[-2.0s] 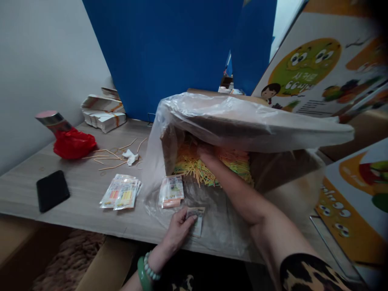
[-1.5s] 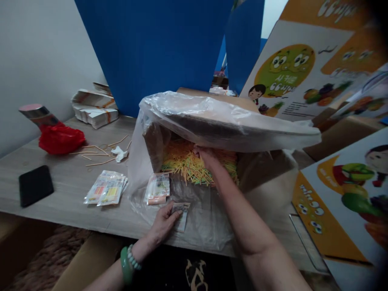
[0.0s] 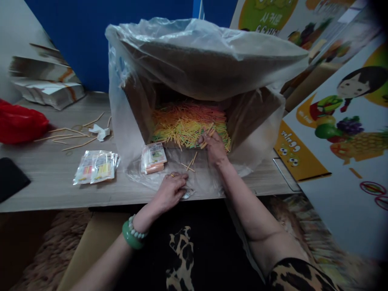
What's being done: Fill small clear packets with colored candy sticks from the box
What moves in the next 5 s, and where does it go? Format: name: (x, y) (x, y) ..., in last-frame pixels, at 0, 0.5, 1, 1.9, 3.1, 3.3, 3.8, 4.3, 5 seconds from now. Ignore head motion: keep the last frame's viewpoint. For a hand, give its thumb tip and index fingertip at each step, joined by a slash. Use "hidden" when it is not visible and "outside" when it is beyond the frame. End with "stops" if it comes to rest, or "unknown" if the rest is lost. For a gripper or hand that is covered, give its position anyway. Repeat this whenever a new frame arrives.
small clear printed packet: (186, 192) (188, 191) (184, 191) (174, 200) (177, 172) (176, 174) (175, 176) (180, 180) (172, 176)
bunch of orange candy sticks: (208, 137) (187, 159) (183, 170) (199, 155) (195, 162) (192, 165) (198, 164) (189, 154) (182, 165)
left hand: (185, 190)/(185, 194) (183, 190)/(183, 194) (179, 188)/(180, 193) (174, 192)/(173, 198) (180, 166)/(176, 173) (179, 168)/(178, 172) (179, 170)/(176, 175) (183, 174)/(174, 180) (178, 166)/(180, 166)
right hand: (204, 135)/(202, 138) (189, 159)/(188, 162) (185, 175)/(184, 174) (192, 156)/(191, 159) (191, 159)/(191, 159) (188, 166)/(187, 166) (192, 158)/(193, 157) (189, 142)/(190, 148) (176, 164)/(174, 162)

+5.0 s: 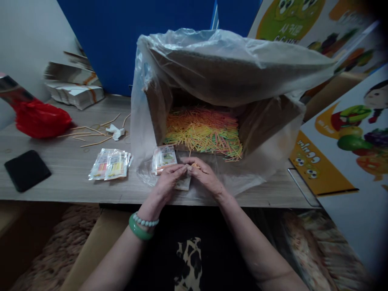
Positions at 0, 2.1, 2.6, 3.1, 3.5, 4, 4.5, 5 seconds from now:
small clear printed packet: (184, 179) (121, 165) stops
small clear printed packet: hidden (171, 153) (186, 153) (194, 179) (194, 184) (194, 183) (193, 182) (188, 179)
bunch of yellow candy sticks: hidden hidden hidden hidden hidden hidden (230, 135) (200, 161)
left hand: (190, 168)/(191, 169) (163, 155)/(159, 150) (162, 147)/(154, 140) (194, 175)/(186, 182) (193, 178)/(192, 184) (194, 177)/(192, 184) (192, 177)/(189, 183) (187, 177)/(188, 179)
right hand: (189, 166)/(186, 164) (178, 153)/(177, 154) (189, 153)/(187, 158) (244, 149)/(237, 147) (237, 146)/(232, 144) (236, 141)/(233, 140) (227, 137)/(223, 137) (200, 160)/(194, 153)

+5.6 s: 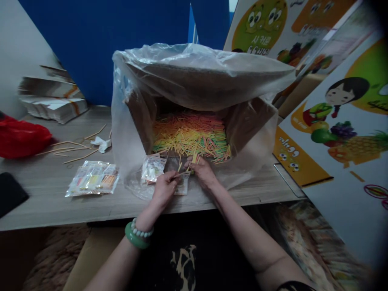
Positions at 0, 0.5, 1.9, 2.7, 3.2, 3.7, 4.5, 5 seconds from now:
small clear printed packet: (181, 184) (177, 188) (176, 182) (176, 187) (175, 178) (170, 179) (109, 177) (109, 186)
small clear printed packet: hidden hidden hidden hidden hidden hidden (154, 166) (156, 178)
bunch of yellow candy sticks: (194, 161) (188, 165) (190, 161) (182, 168) (175, 166) hidden hidden hidden
left hand: (180, 179)/(179, 184) (174, 183)/(175, 186) (179, 177)/(176, 182) (180, 179)/(176, 184) (172, 171)/(177, 171) (169, 173)/(174, 171) (105, 170)/(110, 165) (155, 173)/(156, 177)
right hand: (188, 164)/(188, 161) (183, 167)/(185, 164) (190, 152)/(191, 154) (181, 165)/(182, 166) (177, 171)/(175, 160) (173, 176)/(175, 180) (160, 166)/(165, 160) (166, 167)/(165, 169)

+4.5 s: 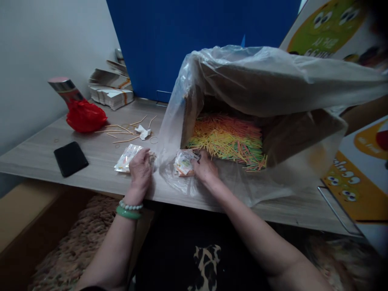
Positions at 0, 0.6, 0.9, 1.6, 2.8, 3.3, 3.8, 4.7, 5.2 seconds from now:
small clear printed packet: (149, 162) (148, 169) stops
small clear printed packet: (187, 160) (194, 172) (207, 188) (210, 188) (207, 190) (206, 190) (233, 184) (239, 180) (216, 178)
bunch of green candy sticks: hidden hidden hidden hidden hidden (245, 153) hidden hidden (224, 170)
left hand: (149, 155)/(152, 151) (194, 167)/(194, 170) (203, 192)/(206, 196) (203, 191)/(203, 197) (202, 190)/(202, 196) (204, 191)/(204, 196) (229, 176)/(233, 179) (227, 174)/(229, 177) (215, 174)/(213, 176)
right hand: (194, 162)/(198, 157) (204, 163)/(202, 165) (209, 167)/(205, 168) (220, 182)/(216, 181) (261, 144)/(257, 140) (241, 149)/(241, 150) (209, 171)/(207, 169) (213, 169)/(211, 168) (222, 168)/(219, 169)

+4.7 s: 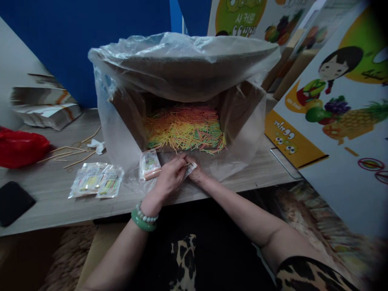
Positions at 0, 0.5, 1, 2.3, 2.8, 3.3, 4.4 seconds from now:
small clear printed packet: (190, 168) (172, 173) (171, 177) (172, 162) (162, 177) (110, 177) (101, 184)
small clear printed packet: hidden hidden hidden hidden hidden (151, 156) (178, 173)
bunch of green candy sticks: hidden (184, 162) (182, 154) hidden hidden hidden hidden
left hand: (184, 166)/(187, 167) (174, 169)/(175, 171) (175, 172)/(174, 173) (168, 162)/(172, 158) (163, 170)/(168, 169) (108, 172)/(106, 170) (180, 172)/(181, 169)
right hand: (176, 163)/(174, 163) (182, 160)/(180, 162) (181, 142)/(184, 146) (179, 161)/(179, 164) (170, 173)/(171, 175) (156, 162)/(157, 158) (217, 132)/(212, 132)

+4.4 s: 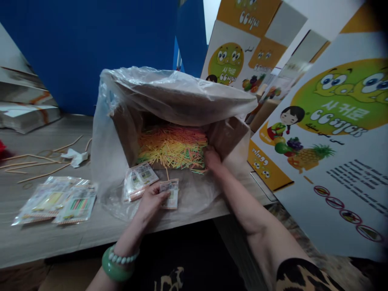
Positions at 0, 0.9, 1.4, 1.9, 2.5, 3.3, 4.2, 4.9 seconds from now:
small clear printed packet: (169, 194) (160, 190) (162, 194) (160, 198) (154, 188) (85, 196) (82, 204) (82, 204)
small clear printed packet: (144, 175) (144, 175) (144, 175) (144, 175) (144, 175) hidden (163, 189) (170, 196)
bunch of green candy sticks: hidden (177, 174) (176, 172) (164, 177) (154, 189) hidden hidden hidden
left hand: (172, 192)/(173, 190) (163, 186)/(162, 181) (165, 190)/(162, 195) (164, 194)/(160, 199) (154, 186)/(159, 183) (87, 189)/(78, 183) (167, 190)/(165, 183) (172, 198)/(176, 192)
right hand: (207, 153)/(202, 153) (174, 179)/(171, 177) (174, 164)/(177, 166) (160, 171)/(164, 173) (164, 186)/(162, 186) unknown

